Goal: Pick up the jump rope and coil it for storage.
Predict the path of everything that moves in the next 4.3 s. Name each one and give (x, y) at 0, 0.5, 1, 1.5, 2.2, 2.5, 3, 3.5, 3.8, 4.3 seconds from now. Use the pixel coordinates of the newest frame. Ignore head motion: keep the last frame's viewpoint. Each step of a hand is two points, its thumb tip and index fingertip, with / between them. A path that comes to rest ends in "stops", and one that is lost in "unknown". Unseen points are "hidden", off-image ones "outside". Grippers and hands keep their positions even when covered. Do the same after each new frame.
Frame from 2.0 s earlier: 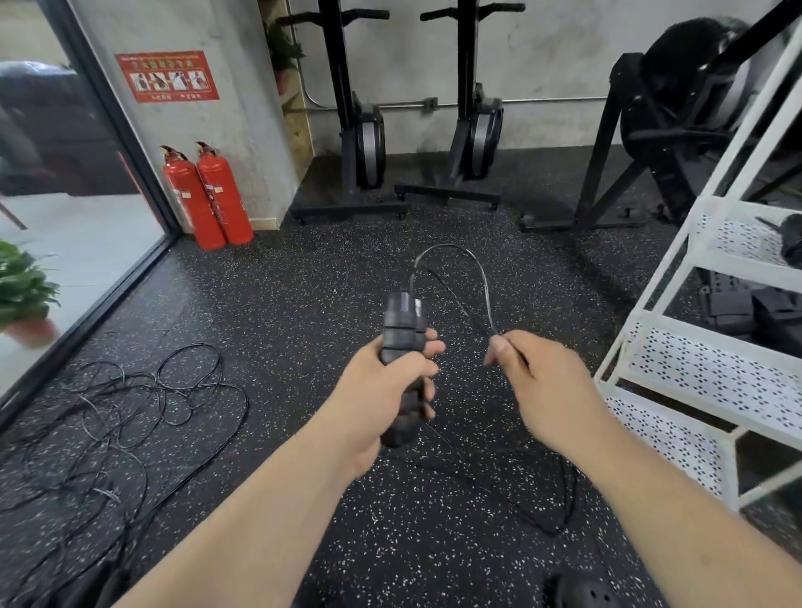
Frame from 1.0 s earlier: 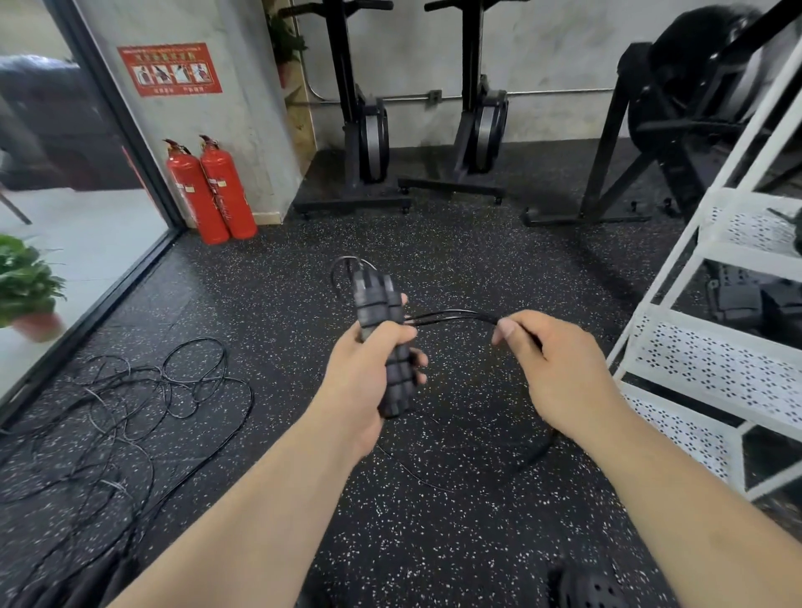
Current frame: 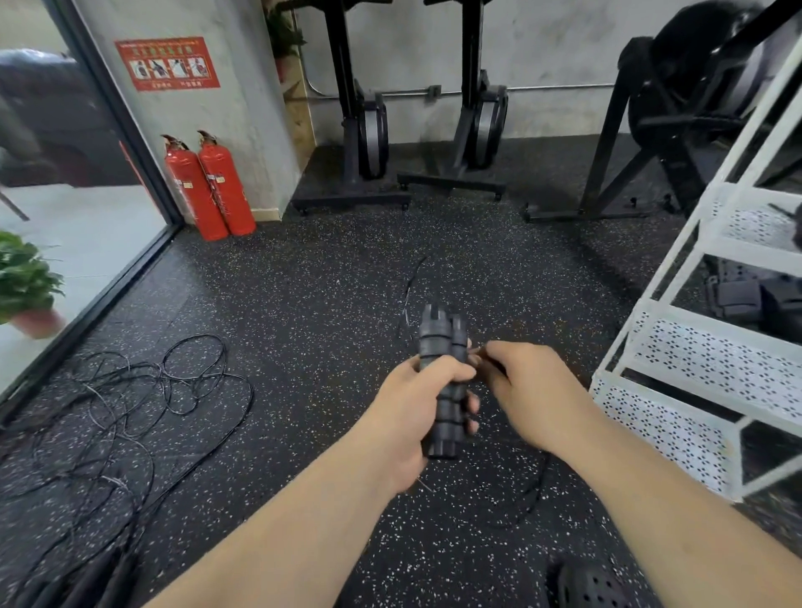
black jump rope with foam handles: (444, 379) (415, 361) (392, 347) (406, 350) (394, 348) (444, 379) (438, 373) (434, 373) (396, 351) (405, 357)
left hand: (473, 375)/(481, 361) (443, 350)/(447, 327) (419, 333)/(424, 314) (430, 336)/(440, 317) (418, 330)/(425, 315) (471, 365)/(480, 349) (466, 360)/(471, 341) (461, 362)/(469, 343) (421, 334)/(423, 319) (431, 369)/(428, 358)
right hand: (473, 359)/(483, 381) (492, 336)/(491, 360) (503, 340)/(503, 366) (491, 346)/(498, 371) (499, 345)/(505, 369) (476, 356)/(480, 372) (481, 345)/(482, 365) (478, 362)/(474, 374) (486, 374)/(487, 366) (502, 347)/(505, 314)

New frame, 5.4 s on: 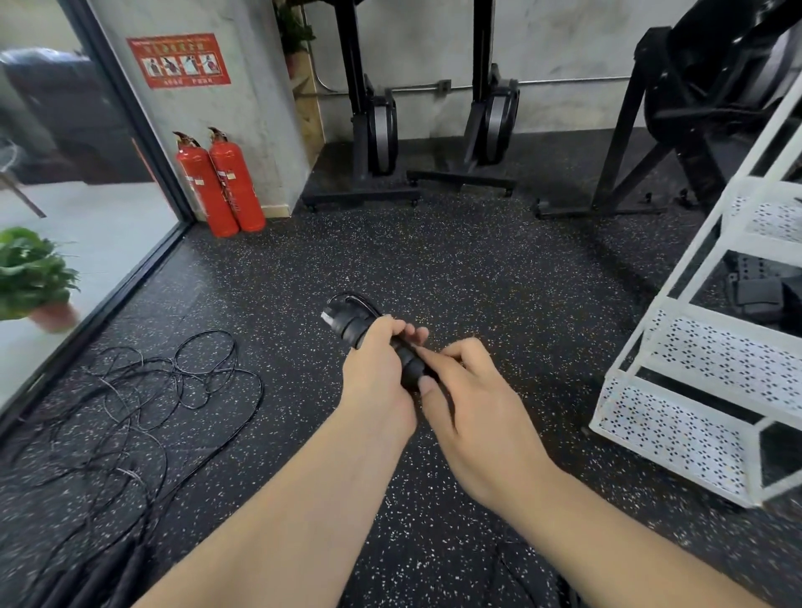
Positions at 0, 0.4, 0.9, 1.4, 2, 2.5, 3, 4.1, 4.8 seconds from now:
black jump rope with foam handles: (391, 349) (422, 353) (465, 380) (469, 398) (412, 348) (463, 415) (469, 364) (517, 408) (433, 383)
left hand: (411, 328)/(406, 328) (426, 316)/(440, 335) (458, 398)/(454, 344) (485, 421)/(454, 381) (425, 367)/(397, 358) (455, 426)/(449, 396) (478, 401)/(457, 364) (544, 463)/(508, 396) (432, 411)/(422, 375)
right hand: (426, 378)/(415, 351) (451, 355)/(446, 359) (492, 336)/(476, 375) (501, 342)/(477, 392) (483, 372)/(481, 409) (485, 387)/(485, 382) (495, 367)/(491, 402) (528, 355)/(539, 392) (463, 415)/(469, 417)

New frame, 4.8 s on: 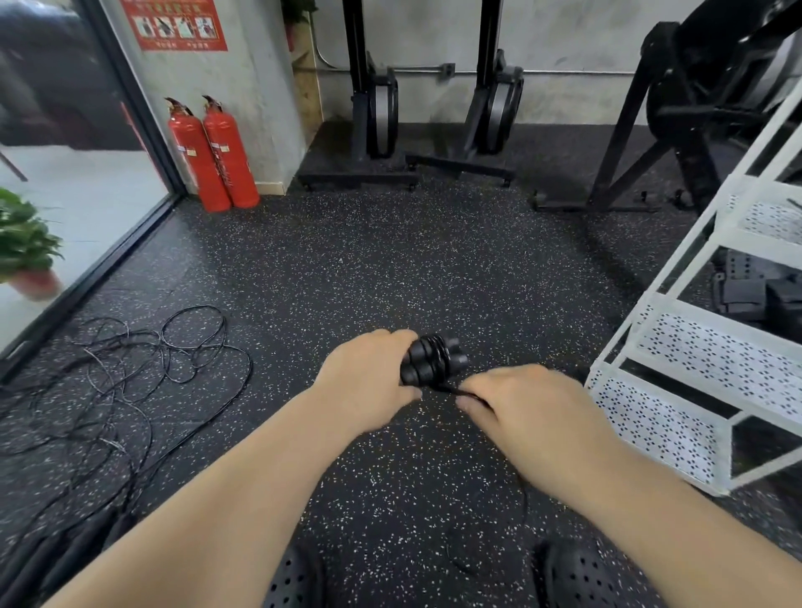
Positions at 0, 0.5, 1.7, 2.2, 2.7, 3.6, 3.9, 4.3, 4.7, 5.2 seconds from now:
black jump rope with foam handles: (426, 361) (500, 414) (493, 414) (480, 351) (436, 356) (516, 373) (458, 336) (461, 386) (522, 411) (440, 322)
left hand: (423, 389)/(415, 354) (484, 444)/(497, 392) (470, 439)/(492, 390) (473, 396)/(467, 330) (434, 384)/(435, 337) (492, 417)/(499, 347) (454, 368)/(441, 320) (447, 413)/(463, 367) (481, 437)/(505, 375) (435, 350)/(428, 299)
right hand: (455, 392)/(460, 394) (511, 369)/(516, 370) (503, 378)/(513, 372) (501, 366)/(488, 391) (468, 367)/(470, 371) (518, 344)/(520, 367) (472, 381)/(464, 413) (481, 391)/(494, 393) (526, 358)/(536, 372) (457, 387)/(463, 402)

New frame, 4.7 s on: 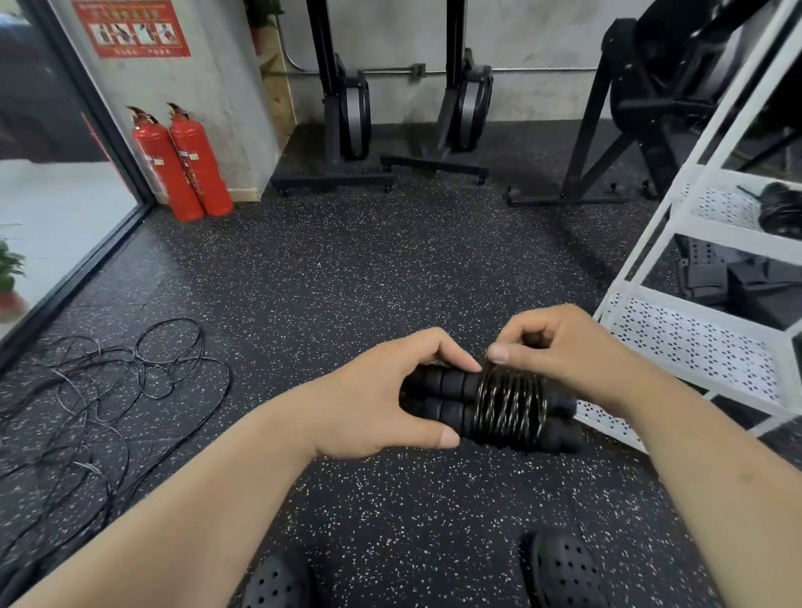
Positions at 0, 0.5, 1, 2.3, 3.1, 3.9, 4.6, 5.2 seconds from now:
black jump rope with foam handles: (486, 405) (406, 322) (462, 396) (428, 336) (440, 320) (432, 318) (438, 318) (449, 327)
left hand: (448, 433)/(468, 371) (404, 349)/(394, 299) (440, 421)/(471, 347) (424, 303)/(434, 303) (433, 304)/(438, 277) (422, 300)/(434, 274) (429, 310)/(426, 273) (441, 313)/(450, 276)
right hand: (488, 353)/(500, 365) (426, 385)/(433, 400) (463, 377)/(476, 357) (445, 323)/(432, 316) (467, 294)/(466, 286) (463, 275)/(448, 268) (468, 285)/(465, 280) (466, 276)/(459, 268)

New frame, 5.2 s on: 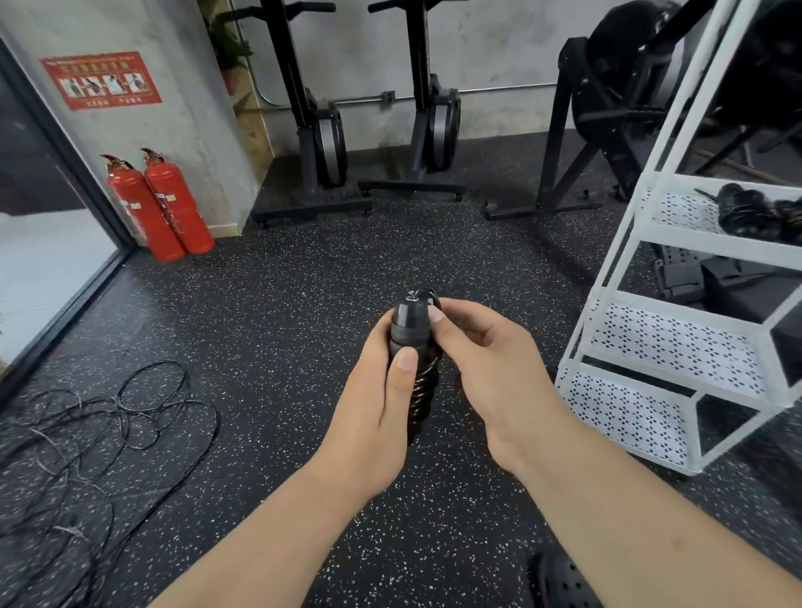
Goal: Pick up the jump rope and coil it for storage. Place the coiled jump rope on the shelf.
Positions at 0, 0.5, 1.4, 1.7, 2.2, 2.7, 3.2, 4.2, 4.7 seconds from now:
black jump rope with foam handles: (419, 360) (371, 347) (479, 330) (543, 331) (738, 280) (753, 183) (706, 199) hidden hidden
left hand: (407, 347)/(416, 307) (349, 306)/(383, 325) (495, 349)/(468, 289) (569, 350)/(515, 276) (734, 326)/(742, 226) (772, 202)/(775, 149) (700, 225)/(704, 174) (303, 427)/(299, 377) (147, 590)/(149, 539)
right hand: (430, 307)/(424, 299) (401, 319)/(409, 363) (500, 297)/(481, 302) (568, 293)/(541, 305) outside/(753, 231) (783, 287)/(771, 262) (731, 286)/(728, 276) (344, 432)/(341, 390) (201, 553)/(177, 521)

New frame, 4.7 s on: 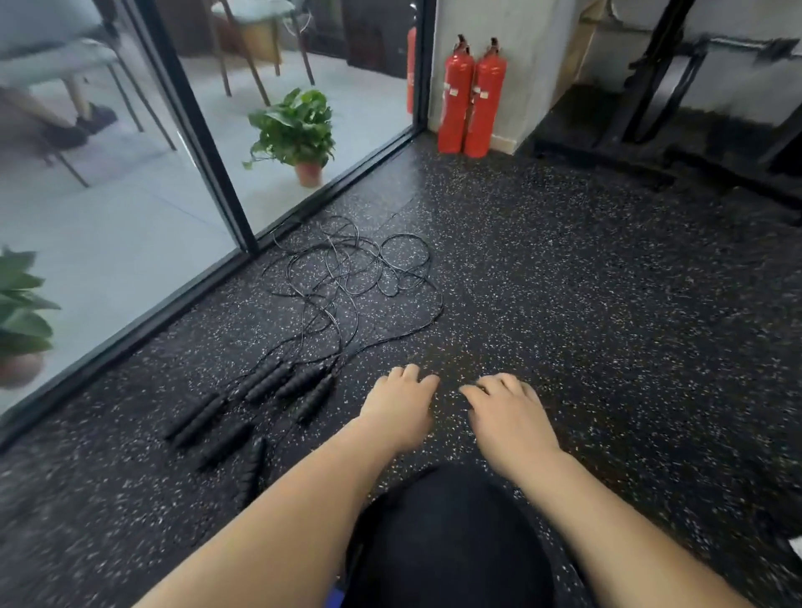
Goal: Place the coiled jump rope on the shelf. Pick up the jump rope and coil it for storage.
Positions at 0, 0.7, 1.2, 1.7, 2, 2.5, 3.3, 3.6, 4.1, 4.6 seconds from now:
black jump rope with foam handles: (309, 391) (309, 391) (315, 392) (330, 382) (381, 336) (614, 299) outside (777, 383) (715, 333) (685, 317)
left hand: (425, 409)/(431, 376) (328, 397)/(324, 374) (316, 392)/(300, 366) (337, 388)/(318, 364) (387, 342)/(373, 314) (605, 320)/(636, 248) outside outside outside (769, 336)/(783, 313)
right hand: (474, 417)/(462, 381) (365, 399)/(358, 383) (356, 398)/(355, 387) (384, 395)/(383, 384) (421, 355)/(422, 337) (672, 317)/(685, 258) outside outside outside outside

